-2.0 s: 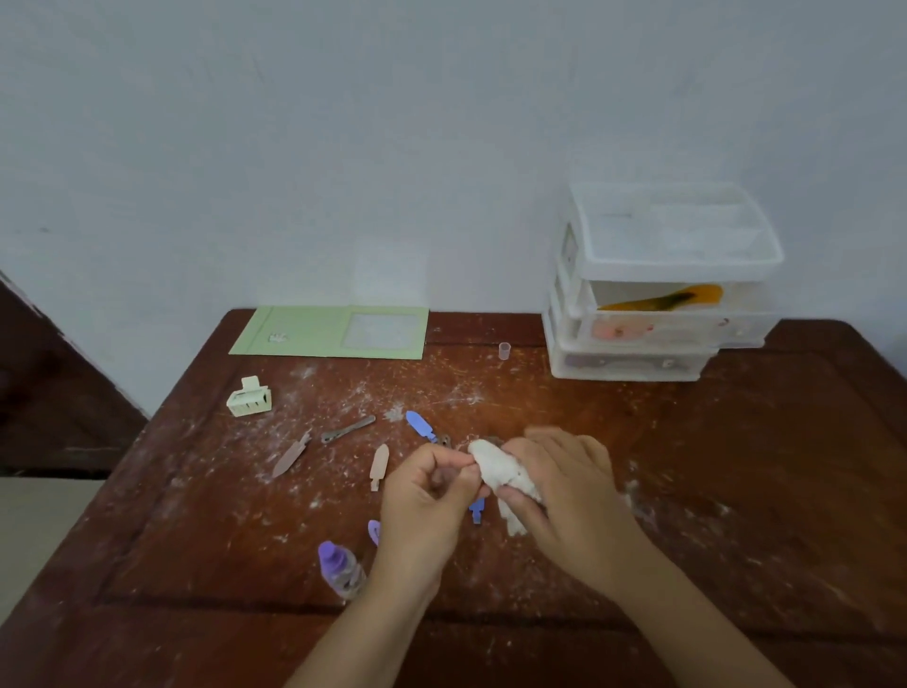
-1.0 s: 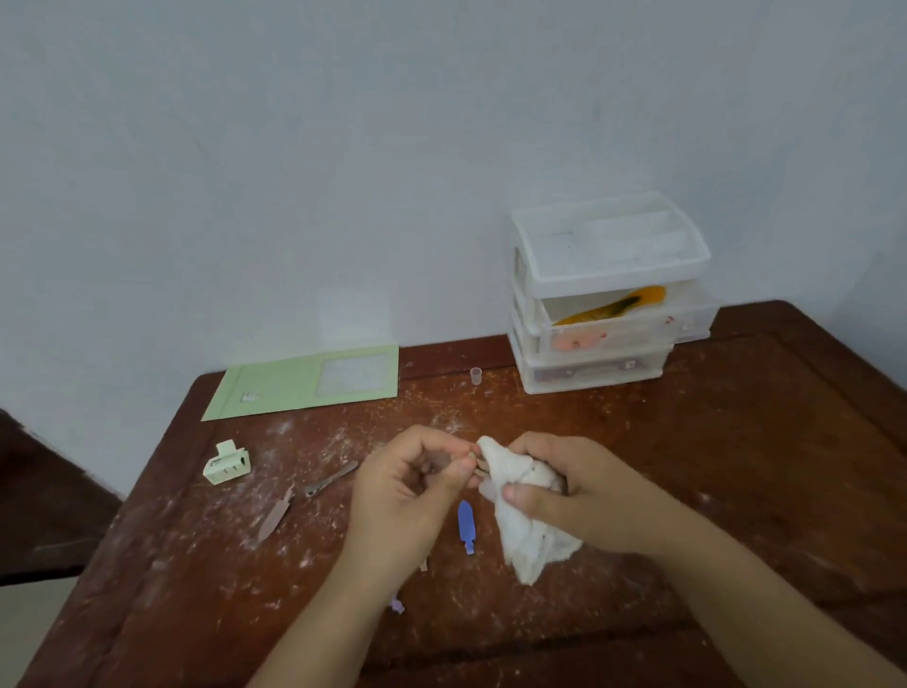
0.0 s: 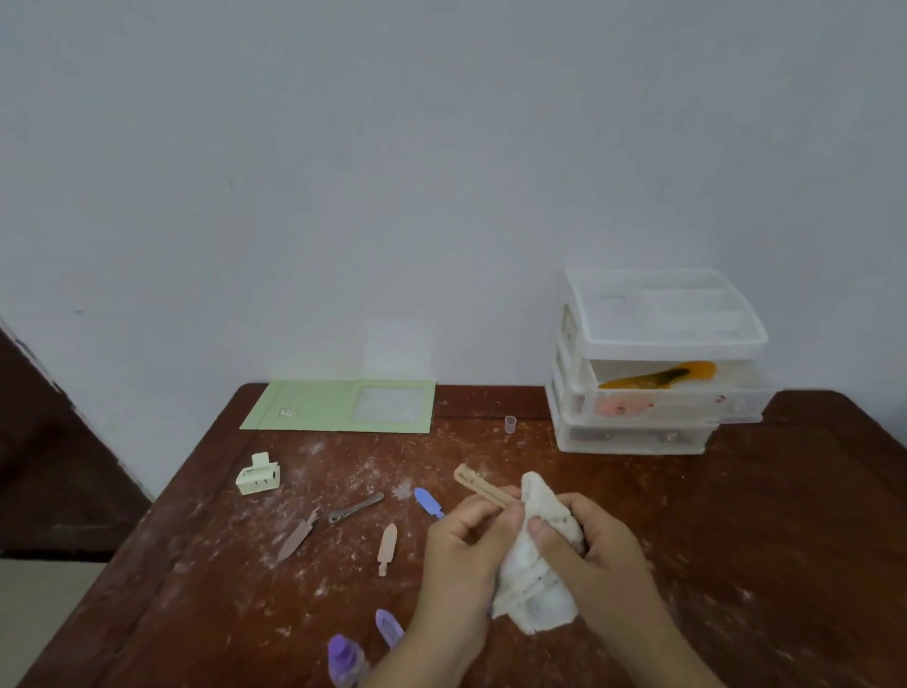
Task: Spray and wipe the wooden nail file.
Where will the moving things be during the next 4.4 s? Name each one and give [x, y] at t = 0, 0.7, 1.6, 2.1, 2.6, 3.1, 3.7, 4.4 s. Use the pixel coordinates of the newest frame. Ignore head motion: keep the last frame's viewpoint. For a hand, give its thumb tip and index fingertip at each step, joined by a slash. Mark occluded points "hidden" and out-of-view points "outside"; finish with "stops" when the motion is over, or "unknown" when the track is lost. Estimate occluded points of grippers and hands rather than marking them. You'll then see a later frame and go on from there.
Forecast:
long tan wooden nail file: [489, 489] [530, 533] [517, 566] [515, 558] [513, 550] [527, 557] [525, 528] [503, 486]
white cloth: [537, 556] [560, 545] [571, 575] [532, 532] [588, 526] [568, 586] [576, 549] [543, 587]
left hand: [523, 509]/[540, 520] [539, 581]/[558, 579] [515, 554]/[529, 544] [503, 533]/[507, 578] [486, 568]/[503, 601] [496, 552]/[495, 616] [490, 521]/[503, 559] [521, 520]/[549, 532]
right hand: [525, 522]/[521, 525] [568, 552]/[536, 496] [545, 538]/[540, 524] [551, 534]/[527, 497] [593, 528]/[582, 495] [545, 552]/[538, 537] [554, 515]/[551, 515] [522, 531]/[521, 547]

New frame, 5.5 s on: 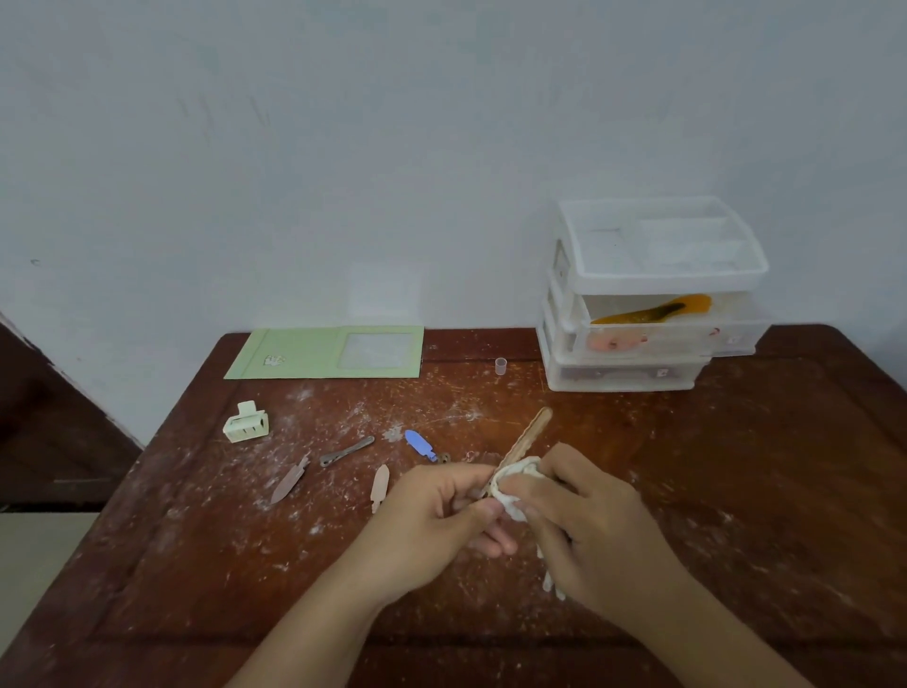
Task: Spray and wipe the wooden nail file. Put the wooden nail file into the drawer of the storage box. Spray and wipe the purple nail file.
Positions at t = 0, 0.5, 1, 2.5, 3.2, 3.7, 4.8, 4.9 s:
long tan wooden nail file: [520, 447] [521, 483] [524, 470] [655, 314] hidden hidden hidden hidden
white cloth: [522, 492] [575, 489] [586, 511] hidden [575, 555] stops
small spray bottle with purple top: [331, 585] [331, 585] [331, 585] [331, 585] [331, 585] [335, 595] [359, 625] [375, 621]
purple nail file: [387, 566] [387, 566] [387, 566] [387, 566] [387, 566] [387, 566] [349, 592] [350, 593]
left hand: [503, 497]/[540, 497] [508, 523]/[519, 547] [483, 490]/[505, 467] [652, 299]/[651, 293] [386, 437]/[375, 422] [347, 578]/[356, 571] [335, 601]/[339, 610] [322, 610]/[338, 612]
right hand: [522, 498]/[500, 481] [567, 459]/[542, 459] [568, 450]/[564, 434] [696, 316]/[691, 325] [454, 516]/[450, 494] [354, 603]/[353, 576] [377, 610]/[395, 544] [394, 616]/[399, 545]

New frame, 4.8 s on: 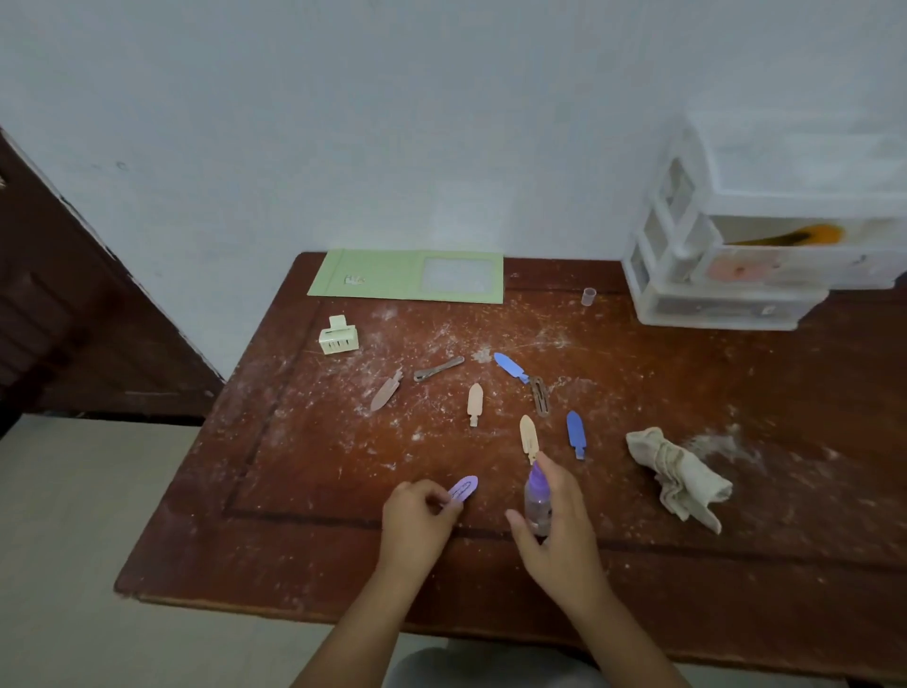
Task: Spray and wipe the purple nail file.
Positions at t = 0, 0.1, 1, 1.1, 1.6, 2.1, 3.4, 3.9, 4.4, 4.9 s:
white cloth: [680, 477] [680, 477] [680, 477] [680, 477] [680, 477] [680, 477] [680, 477] [660, 456] [730, 453] [698, 477]
small spray bottle with purple top: [537, 501] [538, 502] [498, 522] [501, 518] [519, 504] [505, 522] [477, 478] [487, 478] stops
purple nail file: [461, 491] [460, 492] [476, 498] [472, 497] [471, 493] [462, 493] [407, 437] [534, 384] [616, 456] [660, 479]
left hand: [451, 497]/[458, 504] [440, 503]/[453, 507] [459, 517]/[469, 506] [458, 516]/[465, 503] [456, 519]/[466, 505] [441, 513]/[446, 508] [391, 464]/[388, 448] [512, 412]/[518, 388] [603, 468]/[616, 454] [653, 481]/[680, 480]
right hand: [505, 503]/[525, 445] [512, 512]/[525, 448] [478, 519]/[472, 470] [481, 521]/[473, 462] [485, 510]/[489, 452] [474, 521]/[477, 457] [449, 476]/[461, 454] [656, 487]/[668, 445] [730, 463]/[703, 411] [683, 475]/[660, 454]

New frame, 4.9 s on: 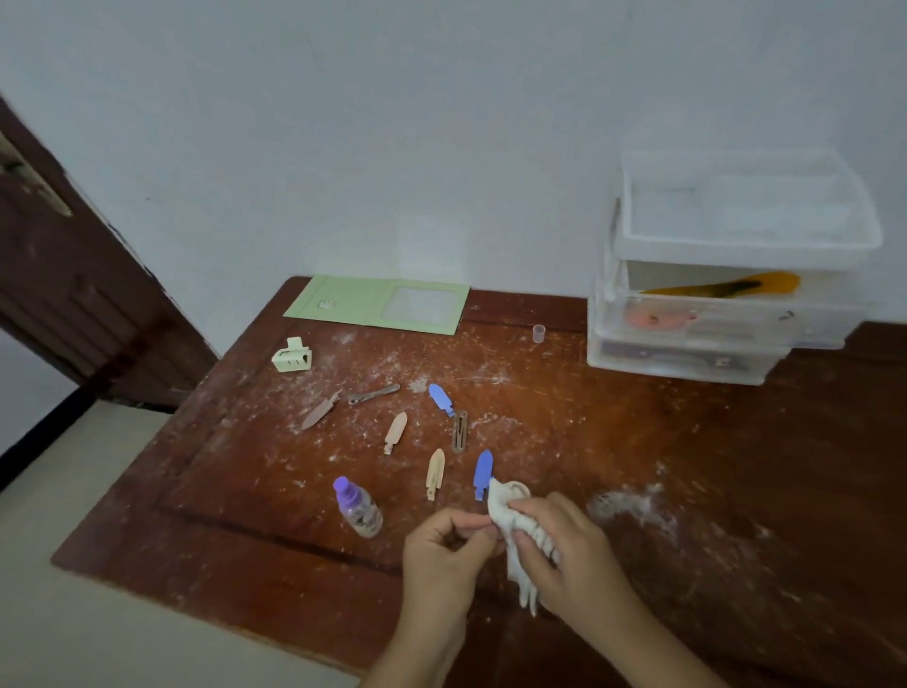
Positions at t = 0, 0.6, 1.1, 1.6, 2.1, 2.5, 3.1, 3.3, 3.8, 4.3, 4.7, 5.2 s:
white cloth: [520, 535] [561, 555] [630, 548] [595, 606] [625, 609] [671, 541] [571, 518] [554, 523] [604, 576] [616, 560] [563, 587] [625, 577]
purple nail file: [496, 532] [521, 509] [543, 517] [535, 555] [567, 548] [502, 494] [520, 504] [522, 521] [537, 519] [546, 531] [529, 567] [521, 530]
left hand: [493, 532]/[497, 535] [525, 512]/[531, 513] [525, 526]/[531, 524] [533, 540]/[548, 558] [552, 546]/[567, 565] [462, 501]/[473, 507] [492, 519]/[512, 520] [517, 537]/[530, 532] [505, 522]/[518, 516] [507, 545]/[516, 553] [540, 589]/[534, 585] [486, 541]/[490, 560]
right hand: [511, 530]/[498, 505] [547, 536]/[522, 500] [622, 514]/[601, 487] [536, 544]/[536, 543] [587, 565]/[572, 541] [636, 482]/[643, 468] [539, 504]/[533, 470] [523, 507]/[514, 471] [564, 528]/[562, 497] [593, 520]/[576, 505] [525, 543]/[510, 519] [582, 510]/[589, 497]

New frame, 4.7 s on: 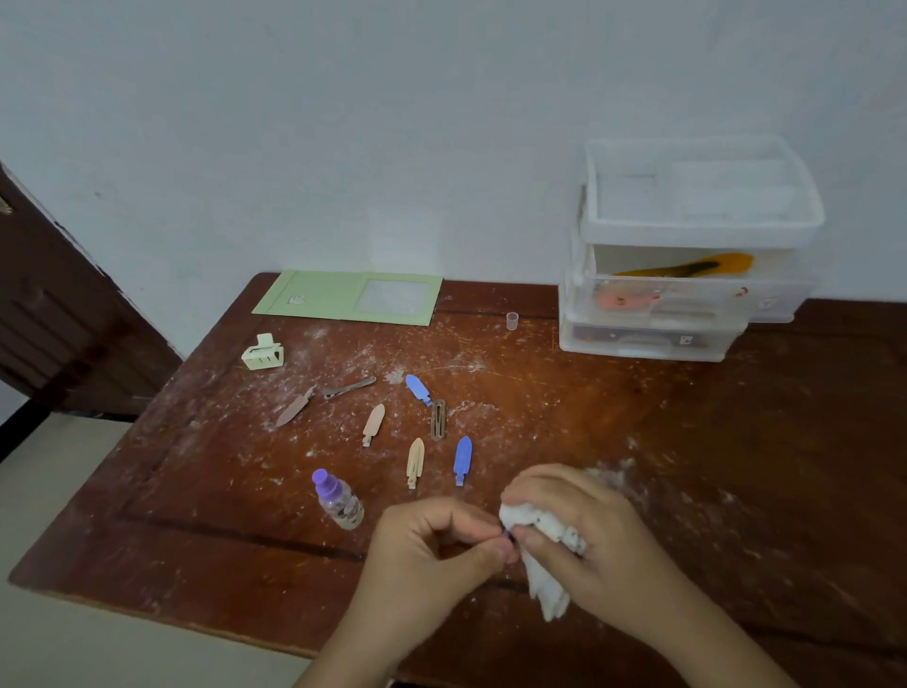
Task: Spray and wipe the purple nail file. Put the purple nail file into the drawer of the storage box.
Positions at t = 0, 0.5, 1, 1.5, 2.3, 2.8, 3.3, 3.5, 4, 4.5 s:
white cloth: [543, 550] [604, 538] [556, 566] [586, 488] [533, 516] [557, 542] [560, 530] stops
purple nail file: [510, 538] [502, 506] [509, 478] [488, 479] [505, 502] [472, 512] [574, 372] [663, 286] [674, 275] hidden
left hand: [521, 557]/[516, 554] [468, 519]/[472, 535] [513, 480]/[541, 485] [487, 471]/[508, 487] [510, 500]/[495, 527] [462, 522]/[483, 532] [561, 385]/[579, 370] [657, 292]/[667, 291] [660, 253]/[652, 258] [308, 377]/[309, 368]
right hand: [505, 517]/[490, 495] [559, 482]/[565, 469] [526, 485]/[517, 511] [577, 455]/[541, 411] [519, 441]/[511, 446] [523, 502]/[519, 493] [673, 335]/[683, 317] [702, 290]/[726, 269] [710, 283]/[719, 292] [456, 413]/[461, 397]

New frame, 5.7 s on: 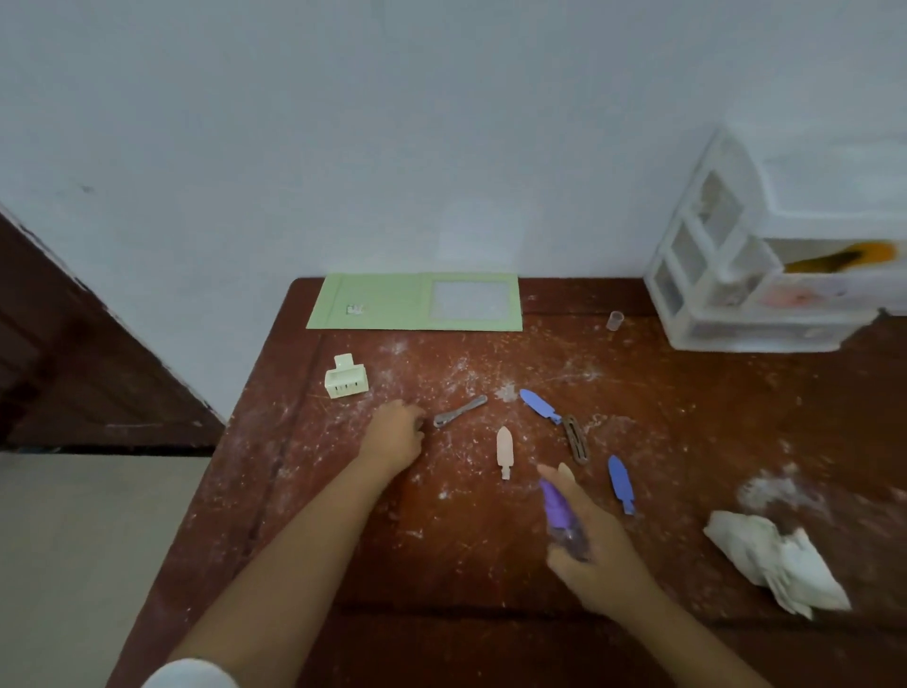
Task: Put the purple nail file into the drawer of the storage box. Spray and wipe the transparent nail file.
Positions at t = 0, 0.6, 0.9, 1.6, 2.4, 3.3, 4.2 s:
small spray bottle with purple top: [564, 522] [552, 560] [552, 582] [697, 581] [733, 607] [743, 610] [702, 570]
translucent pinkish nail file: hidden [472, 540] [504, 547] [623, 569] [659, 584] [693, 590] [605, 569]
left hand: [415, 428]/[420, 423] [447, 531]/[458, 521] [482, 558]/[490, 546] [614, 602]/[624, 592] [663, 611]/[701, 606] [687, 596]/[726, 629] [642, 609]/[666, 614]
right hand: [534, 534]/[534, 469] [510, 571]/[502, 498] [525, 582]/[506, 508] [673, 594]/[644, 534] [705, 624]/[687, 571] [728, 617]/[688, 542] [668, 578]/[678, 536]

